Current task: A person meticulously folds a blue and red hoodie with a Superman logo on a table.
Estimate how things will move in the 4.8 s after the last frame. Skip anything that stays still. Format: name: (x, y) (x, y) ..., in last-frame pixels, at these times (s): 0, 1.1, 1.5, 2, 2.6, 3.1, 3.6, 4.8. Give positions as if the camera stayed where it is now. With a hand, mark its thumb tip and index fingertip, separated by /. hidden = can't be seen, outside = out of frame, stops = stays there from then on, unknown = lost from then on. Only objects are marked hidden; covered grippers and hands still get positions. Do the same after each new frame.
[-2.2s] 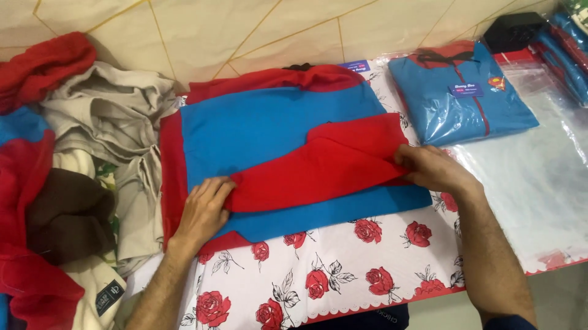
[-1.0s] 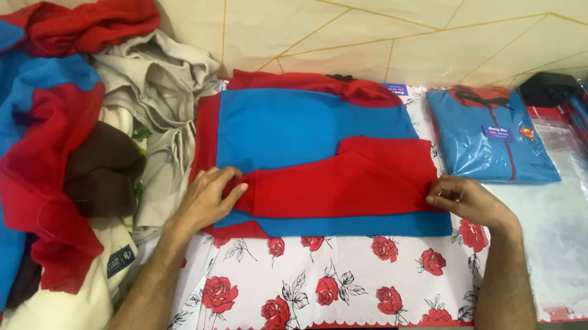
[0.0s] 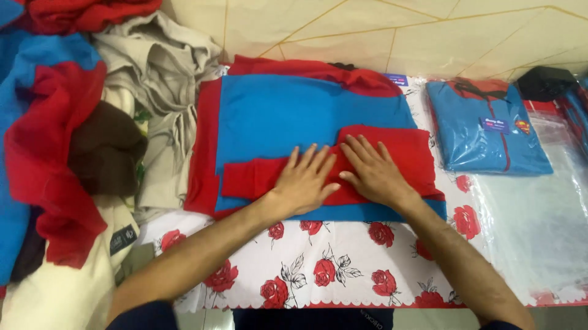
blue and red hoodie: (315, 147) (313, 148) (313, 147) (314, 172) (316, 169) (320, 173) (319, 171) (325, 173)
left hand: (338, 187)/(333, 158) (288, 186)/(284, 159) (305, 174)/(300, 147) (307, 207)/(302, 177) (330, 138)/(325, 118) (279, 124)/(279, 108) (278, 112)/(271, 94) (252, 98)/(250, 94)
right hand: (338, 175)/(342, 147) (380, 176)/(382, 153) (339, 154)/(339, 135) (341, 187)/(343, 163) (369, 131)/(368, 115) (375, 132)/(377, 118) (355, 127)/(364, 114) (354, 131)/(355, 121)

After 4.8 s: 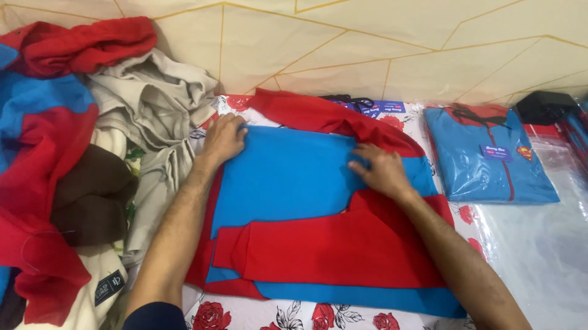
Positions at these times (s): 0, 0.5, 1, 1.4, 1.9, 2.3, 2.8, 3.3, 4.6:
blue and red hoodie: (322, 206) (320, 205) (323, 206) (325, 230) (321, 233) (319, 235) (324, 236) (320, 235) (322, 228)
left hand: (246, 131)/(245, 127) (240, 132)/(238, 126) (225, 144)/(227, 140) (216, 202)/(223, 195) (220, 216)/(226, 204) (232, 221)/(228, 207) (278, 211)/(282, 182) (290, 205)/(292, 179) (252, 166)/(242, 170)
right hand: (350, 163)/(350, 152) (402, 141)/(409, 133) (428, 139)/(432, 144) (437, 187)/(434, 196) (439, 196)/(437, 200) (425, 196)/(437, 179) (351, 221)/(354, 211) (360, 224)/(360, 217) (422, 183)/(420, 182)

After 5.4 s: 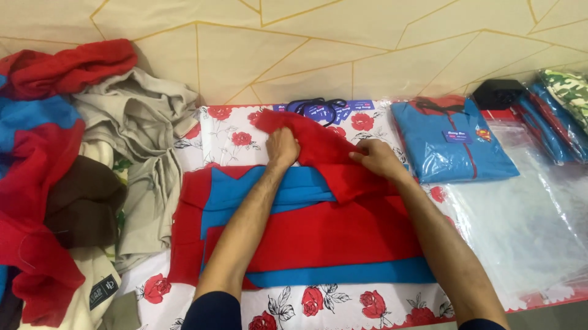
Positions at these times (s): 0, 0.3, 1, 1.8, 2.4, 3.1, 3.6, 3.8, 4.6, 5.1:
black drawstring: (315, 109) (316, 123) (318, 166) (309, 116) (305, 121) stops
left hand: (298, 141)/(290, 136) (308, 104)/(303, 102) (350, 226)/(347, 225) (295, 51)/(298, 49) (362, 203)/(356, 175) (326, 163)/(320, 164) (365, 182)/(359, 169) (364, 199)/(357, 174) (351, 228)/(345, 199) (349, 215)/(337, 196)
right hand: (349, 154)/(351, 152) (368, 158)/(368, 159) (387, 200)/(384, 193) (373, 196)/(370, 188) (360, 199)/(367, 182) (406, 169)/(402, 165) (363, 184)/(368, 168) (363, 186)/(368, 172) (400, 224)/(404, 229) (402, 223)/(413, 213)

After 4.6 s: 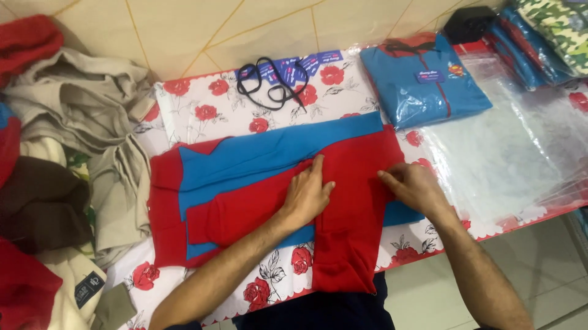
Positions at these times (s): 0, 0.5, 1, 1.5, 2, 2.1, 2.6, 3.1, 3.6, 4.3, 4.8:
left hand: (331, 185)/(321, 158) (328, 173)/(314, 157) (325, 170)/(315, 156) (320, 165)/(321, 155) (319, 163)/(323, 153) (325, 164)/(321, 155) (323, 185)/(314, 158) (329, 194)/(318, 162) (325, 191)/(323, 169) (355, 182)/(352, 160) (333, 216)/(321, 188)
right hand: (379, 174)/(384, 179) (380, 173)/(390, 162) (389, 157)/(397, 155) (386, 157)/(398, 150) (383, 161)/(395, 149) (381, 158)/(394, 153) (384, 187)/(397, 172) (377, 199)/(386, 200) (391, 186)/(394, 179) (359, 183)/(360, 160) (383, 213)/(390, 213)

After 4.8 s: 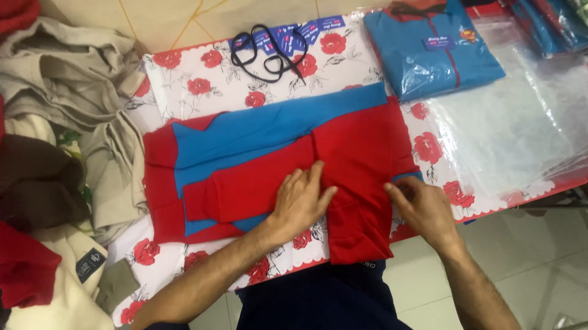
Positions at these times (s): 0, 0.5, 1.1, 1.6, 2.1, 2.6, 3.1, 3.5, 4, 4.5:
left hand: (334, 192)/(322, 163) (330, 185)/(329, 152) (335, 135)/(327, 119) (338, 177)/(341, 174) (334, 205)/(347, 205) (339, 151)/(325, 126) (330, 156)/(308, 124) (323, 166)/(316, 129) (324, 172)/(316, 131) (329, 189)/(339, 149)
right hand: (386, 188)/(393, 188) (382, 175)/(399, 164) (372, 130)/(372, 117) (372, 150)/(376, 129) (374, 149)/(373, 138) (371, 155)/(388, 134) (380, 159)/(397, 140) (370, 172)/(390, 149) (375, 175)/(395, 153) (362, 186)/(377, 160)

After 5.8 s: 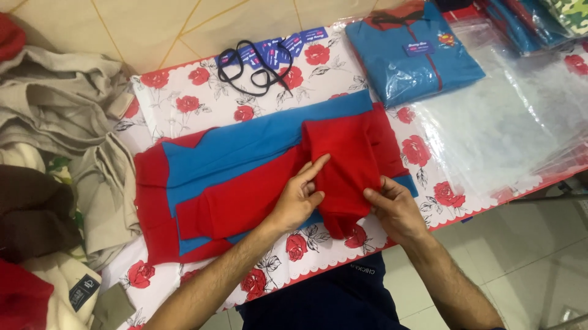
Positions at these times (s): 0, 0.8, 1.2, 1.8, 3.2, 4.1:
left hand: (326, 195)/(332, 153) (348, 201)/(320, 145) (331, 199)/(332, 175) (335, 228)/(323, 183) (338, 227)/(326, 181) (344, 211)/(342, 199)
right hand: (358, 187)/(359, 184) (356, 190)/(361, 174) (368, 190)/(366, 178) (349, 225)/(354, 193) (327, 217)/(328, 175) (361, 167)/(354, 165)

